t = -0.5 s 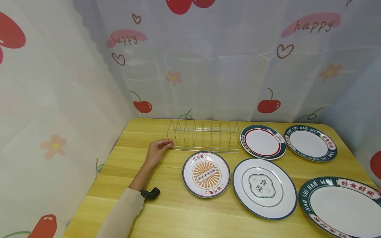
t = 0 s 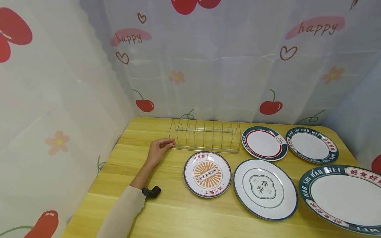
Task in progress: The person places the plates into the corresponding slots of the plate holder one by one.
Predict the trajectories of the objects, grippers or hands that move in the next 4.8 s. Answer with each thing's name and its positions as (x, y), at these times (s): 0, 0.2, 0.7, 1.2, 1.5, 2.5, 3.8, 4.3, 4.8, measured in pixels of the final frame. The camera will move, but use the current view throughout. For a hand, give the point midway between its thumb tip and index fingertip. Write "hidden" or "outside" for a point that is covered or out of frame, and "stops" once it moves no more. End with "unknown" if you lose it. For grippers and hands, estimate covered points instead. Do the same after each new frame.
large teal-rimmed plate with lettering: hidden hidden (298, 166) (253, 146) (235, 137) (194, 123) (183, 125) stops

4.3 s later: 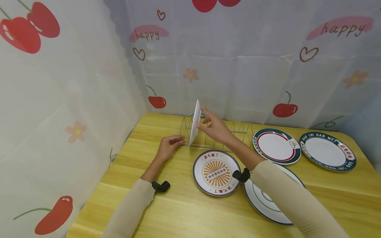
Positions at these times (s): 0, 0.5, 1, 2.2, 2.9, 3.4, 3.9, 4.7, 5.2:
small teal-rimmed plate with lettering: (327, 151) (327, 151) (327, 151) (327, 151) (327, 151) (338, 150) (339, 151) (357, 146) (370, 134)
right hand: (201, 115) (232, 121) (261, 126) (352, 126) (368, 148) (362, 160) (361, 163) (371, 147) (371, 132)

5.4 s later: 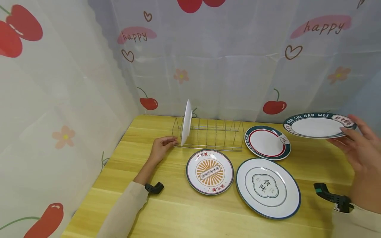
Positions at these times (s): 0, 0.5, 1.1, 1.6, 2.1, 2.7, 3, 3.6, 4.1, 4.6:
small teal-rimmed plate with lettering: (319, 126) (293, 121) (261, 123) (226, 130) (207, 123) (197, 123) stops
right hand: (347, 121) (318, 114) (285, 115) (242, 119) (217, 112) (198, 111) (196, 112) (195, 116) (212, 119) (239, 140)

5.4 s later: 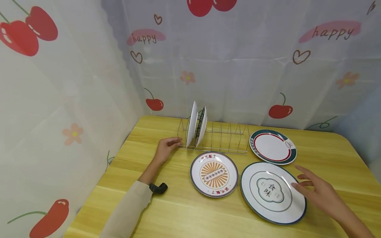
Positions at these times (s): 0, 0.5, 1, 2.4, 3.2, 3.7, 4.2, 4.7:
large white plate with cloud emblem: (273, 192) (273, 192) (274, 192) (260, 176) (237, 135) (219, 125) (211, 125) (209, 127)
right hand: (294, 174) (295, 184) (297, 180) (275, 151) (255, 116) (228, 107) (214, 108) (212, 111)

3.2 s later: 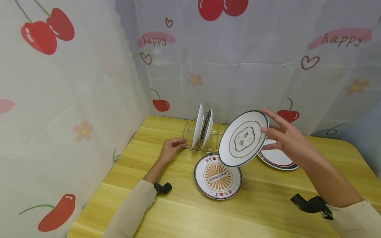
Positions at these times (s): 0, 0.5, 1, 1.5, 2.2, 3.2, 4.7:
large white plate with cloud emblem: (244, 138) (225, 128) (216, 128) stops
right hand: (262, 119) (235, 110) (221, 110) (218, 113) (233, 119) (291, 128) (298, 153)

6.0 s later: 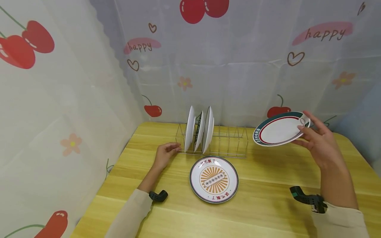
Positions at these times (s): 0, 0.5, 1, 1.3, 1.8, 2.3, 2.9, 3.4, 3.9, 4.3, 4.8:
teal-rimmed plate with red ring: (281, 129) (267, 125) (247, 123) (236, 124) (221, 126) (216, 132) stops
right hand: (304, 118) (291, 115) (266, 112) (249, 110) (225, 115) (219, 124) (229, 142) (227, 162) (225, 167) (227, 163) (227, 162)

